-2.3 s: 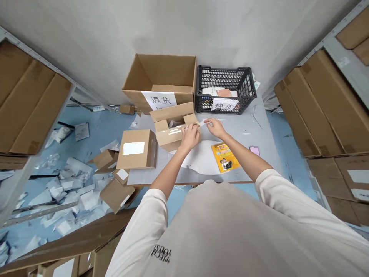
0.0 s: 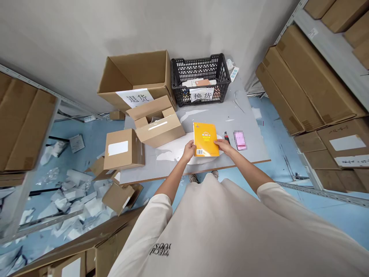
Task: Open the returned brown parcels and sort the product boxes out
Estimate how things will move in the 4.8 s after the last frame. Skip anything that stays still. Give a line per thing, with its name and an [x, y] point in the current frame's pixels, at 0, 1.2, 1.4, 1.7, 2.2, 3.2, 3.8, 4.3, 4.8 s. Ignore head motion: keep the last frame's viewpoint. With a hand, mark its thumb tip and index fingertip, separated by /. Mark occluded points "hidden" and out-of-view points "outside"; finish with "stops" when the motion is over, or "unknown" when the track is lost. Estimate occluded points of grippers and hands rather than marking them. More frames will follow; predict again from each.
yellow booklet: [206, 140] [203, 138] [200, 137] [199, 134] [196, 127] [200, 94] [196, 82] stops
left hand: [197, 146]/[198, 142] [194, 136]/[197, 137] [191, 136]/[193, 136] [190, 136]/[192, 134] [187, 143]/[185, 136] [192, 99]/[189, 100] [191, 104]/[190, 101] [166, 120]/[166, 115] [152, 143]/[148, 137]
right hand: [212, 142]/[214, 142] [212, 142]/[212, 138] [210, 143]/[211, 142] [209, 141]/[213, 140] [204, 135]/[208, 133] [208, 100]/[211, 98] [202, 101]/[205, 100] [186, 118]/[188, 116] [178, 130]/[178, 127]

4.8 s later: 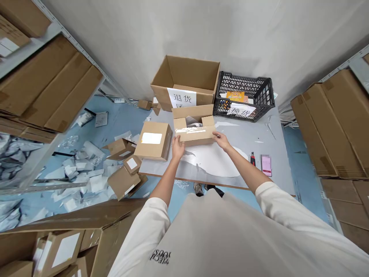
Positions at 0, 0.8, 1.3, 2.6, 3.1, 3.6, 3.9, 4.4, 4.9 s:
open brown cardboard box: [194, 126] [190, 116] [118, 134] [101, 187] stops
taped brown parcel with white labels: [153, 142] [153, 142] [153, 142] [155, 142] [156, 143] [178, 140] [203, 146] [223, 154] [221, 154]
left hand: [184, 142]/[181, 135] [181, 158]/[173, 147] [109, 195]/[85, 193] [152, 163]/[148, 156] [159, 161]/[153, 155] [169, 158]/[166, 148] [190, 159]/[191, 151] [209, 162]/[209, 155] [211, 148]/[206, 139]
right hand: [212, 137]/[212, 134] [221, 142]/[219, 136] [145, 159]/[145, 150] [167, 136]/[165, 132] [170, 134]/[169, 128] [196, 143]/[197, 137] [221, 155]/[223, 149] [239, 165]/[240, 162] [238, 152]/[239, 145]

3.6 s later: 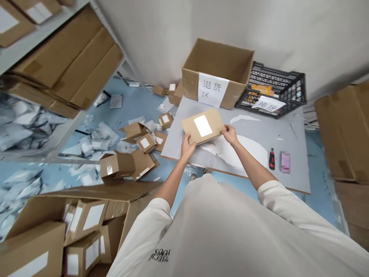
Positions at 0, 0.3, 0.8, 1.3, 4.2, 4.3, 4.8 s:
taped brown parcel with white labels: [204, 127] [229, 135] [247, 145] [244, 145] [245, 151] [245, 150] [253, 142]
left hand: [195, 143]/[192, 133] [216, 146]/[216, 138] [232, 151]/[232, 144] [234, 139]/[230, 129] [234, 140]/[230, 135] [236, 140]/[231, 134] [238, 135]/[233, 130]
right hand: [222, 131]/[221, 126] [246, 145]/[247, 140] [261, 158]/[261, 155] [263, 145]/[262, 139] [265, 148]/[264, 144] unknown

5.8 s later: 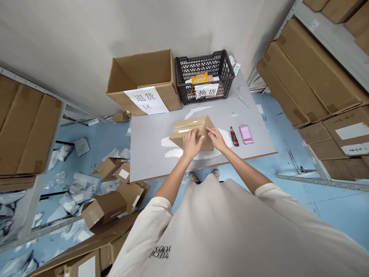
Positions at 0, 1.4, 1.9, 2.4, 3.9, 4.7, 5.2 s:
taped brown parcel with white labels: [192, 133] [210, 127] [199, 127] [190, 134] [199, 136] stops
red and black utility knife: [234, 136] [234, 136] [234, 136] [234, 136] [233, 135] [231, 133] [211, 125]
left hand: [200, 136]/[198, 131] [201, 136]/[203, 130] [210, 136]/[204, 128] [176, 137]/[175, 134] [196, 145]/[194, 140] [195, 146]/[194, 140] [191, 148]/[194, 142]
right hand: [208, 132]/[205, 128] [222, 131]/[223, 123] [217, 126]/[213, 125] [206, 139]/[208, 135] [233, 141]/[234, 138] [232, 137]/[232, 139] [213, 127]/[211, 128]

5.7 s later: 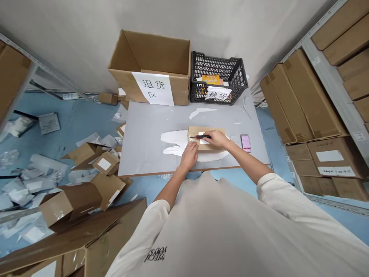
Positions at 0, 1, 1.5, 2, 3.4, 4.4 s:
red and black utility knife: [202, 137] [208, 137] [224, 138] [226, 139] [235, 139] [238, 149]
left hand: [195, 152]/[200, 145] [195, 152]/[200, 143] [197, 150]/[201, 143] [195, 150]/[200, 142] [212, 151]/[214, 139] [212, 151]/[214, 139]
right hand: [203, 138]/[203, 137] [209, 138]/[209, 138] [225, 139]/[224, 139] [229, 140]/[228, 140] [236, 141]/[234, 140] [237, 148]/[233, 151]

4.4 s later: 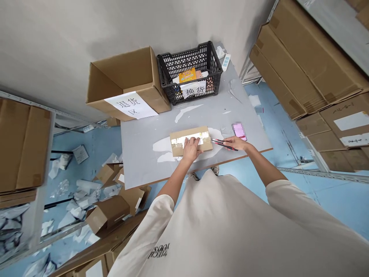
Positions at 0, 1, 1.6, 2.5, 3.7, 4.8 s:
red and black utility knife: [224, 144] [221, 140] [219, 137] [199, 128] [213, 129] [220, 137]
left hand: [201, 151]/[200, 139] [196, 139]/[196, 128] [197, 138]/[195, 129] [188, 152]/[188, 149] [200, 153]/[203, 134] [196, 153]/[201, 141]
right hand: [221, 144]/[221, 146] [223, 142]/[220, 140] [221, 139]/[219, 135] [200, 131]/[200, 129] [212, 132]/[214, 132] [220, 140]/[221, 139]

